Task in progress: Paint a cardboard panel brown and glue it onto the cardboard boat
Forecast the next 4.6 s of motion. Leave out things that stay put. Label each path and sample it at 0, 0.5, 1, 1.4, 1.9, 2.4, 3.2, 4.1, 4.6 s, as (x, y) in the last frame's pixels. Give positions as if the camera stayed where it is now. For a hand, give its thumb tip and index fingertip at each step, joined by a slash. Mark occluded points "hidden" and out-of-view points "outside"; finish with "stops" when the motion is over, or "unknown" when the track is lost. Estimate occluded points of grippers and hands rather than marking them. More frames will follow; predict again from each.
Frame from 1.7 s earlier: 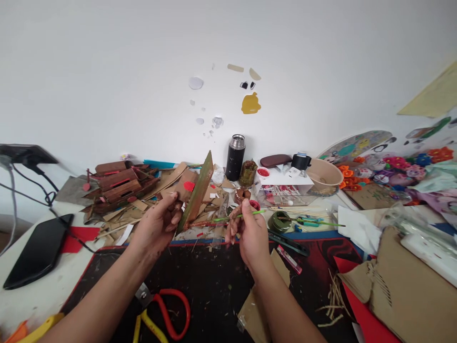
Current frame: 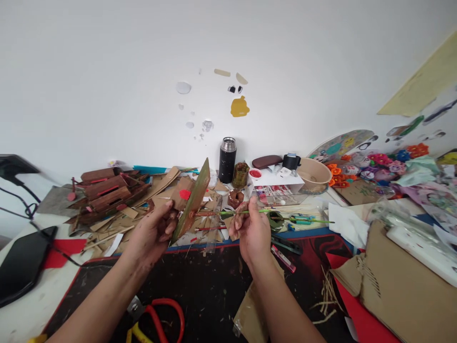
cardboard boat with green hull and red dot: (190, 200) (191, 200) (191, 200) (189, 199) (187, 197) (187, 197) (193, 201) (200, 208) (201, 209)
thin green paintbrush: (234, 213) (237, 210) (236, 212) (227, 217) (222, 222) (223, 224) (242, 209) (267, 200) (267, 200)
left hand: (178, 201)/(171, 210) (179, 202)/(173, 211) (177, 202)/(172, 211) (175, 201)/(170, 209) (173, 200)/(168, 208) (173, 199)/(168, 207) (179, 202)/(173, 211) (186, 206)/(182, 217) (187, 208)/(185, 220)
right hand: (255, 194)/(239, 211) (258, 194)/(243, 211) (255, 195)/(238, 213) (246, 197)/(231, 216) (233, 201)/(222, 221) (235, 202)/(222, 222) (265, 192)/(249, 210) (293, 190)/(273, 204) (292, 189)/(275, 204)

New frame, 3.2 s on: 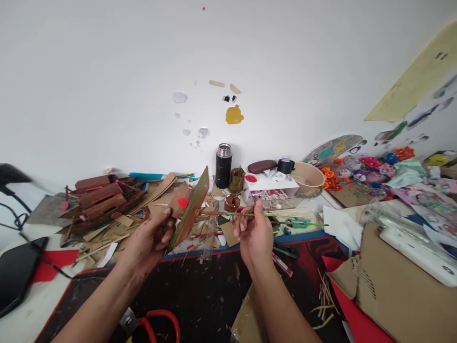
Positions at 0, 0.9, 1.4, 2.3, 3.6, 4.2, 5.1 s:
cardboard boat with green hull and red dot: (189, 208) (196, 214) (197, 216) (196, 215) (192, 211) (192, 212) (184, 211)
thin green paintbrush: (238, 214) (261, 205) (261, 204) (260, 205) (251, 208) (252, 207) (247, 209)
left hand: (175, 209)/(169, 218) (181, 213)/(178, 224) (183, 215)/(181, 227) (182, 214)/(180, 226) (177, 211)/(173, 221) (177, 211)/(173, 223) (168, 209)/(166, 219)
right hand: (259, 197)/(245, 216) (286, 194)/(268, 208) (285, 194)/(269, 209) (284, 193)/(268, 210) (274, 193)/(261, 212) (277, 194)/(261, 210) (272, 195)/(259, 210)

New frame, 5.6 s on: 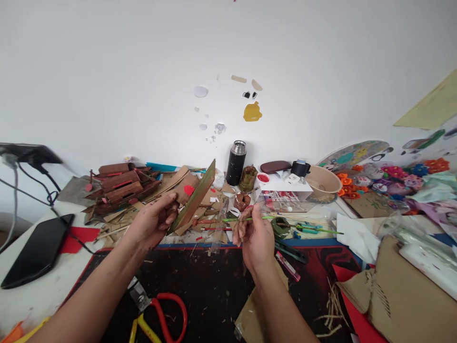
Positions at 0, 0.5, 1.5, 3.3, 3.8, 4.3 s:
cardboard boat with green hull and red dot: (193, 196) (197, 197) (201, 202) (181, 190) (181, 190) (185, 191)
thin green paintbrush: (236, 220) (235, 221) (247, 212) (267, 194) stops
left hand: (179, 195)/(177, 201) (183, 196)/(178, 203) (188, 200)/(183, 208) (169, 192)/(163, 194) (169, 190)/(162, 195) (173, 192)/(166, 196)
right hand: (256, 202)/(240, 220) (250, 203)/(237, 220) (272, 199)/(257, 214) (270, 184)/(264, 198) (263, 182)/(259, 198) (261, 184)/(259, 200)

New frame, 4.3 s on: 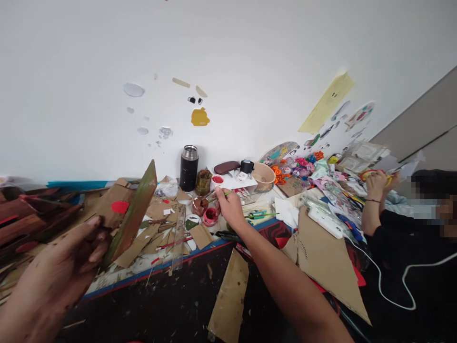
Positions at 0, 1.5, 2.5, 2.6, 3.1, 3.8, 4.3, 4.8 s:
cardboard boat with green hull and red dot: (129, 214) (131, 219) (113, 239) (110, 241) (138, 227) (134, 248) (125, 281) (121, 283)
left hand: (110, 220)/(98, 228) (114, 224)/(104, 230) (90, 239)/(80, 251) (90, 241)/(81, 252) (115, 227)/(105, 236) (112, 250)/(102, 266) (110, 299)/(95, 310) (103, 299)/(92, 306)
right hand: (217, 187)/(217, 202) (222, 203)/(221, 204) (188, 221)/(186, 233) (190, 223)/(187, 234) (184, 230)/(188, 246) (196, 222)/(193, 233) stops

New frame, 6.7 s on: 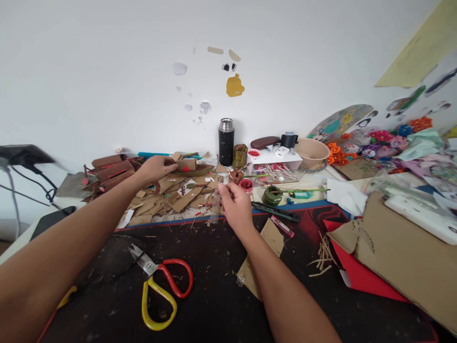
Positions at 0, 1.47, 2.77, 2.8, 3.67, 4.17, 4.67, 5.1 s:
right hand: (220, 184)/(220, 197) (215, 188)/(217, 201) (211, 193)/(219, 210) (212, 191)/(219, 209) (235, 175)/(232, 195) (237, 174)/(233, 195) (230, 176)/(229, 196) (226, 179)/(224, 198)

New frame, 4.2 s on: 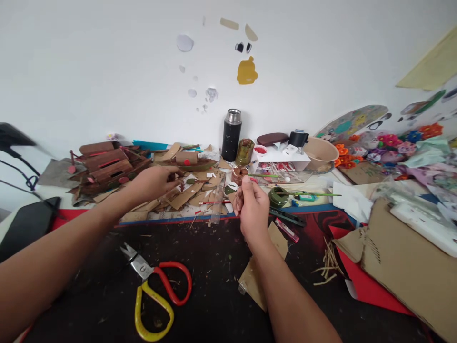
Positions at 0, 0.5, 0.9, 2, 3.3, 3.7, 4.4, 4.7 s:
right hand: (246, 175)/(240, 197) (239, 176)/(235, 198) (234, 179)/(230, 200) (223, 184)/(221, 199) (214, 191)/(213, 198) (215, 189)/(215, 197) stops

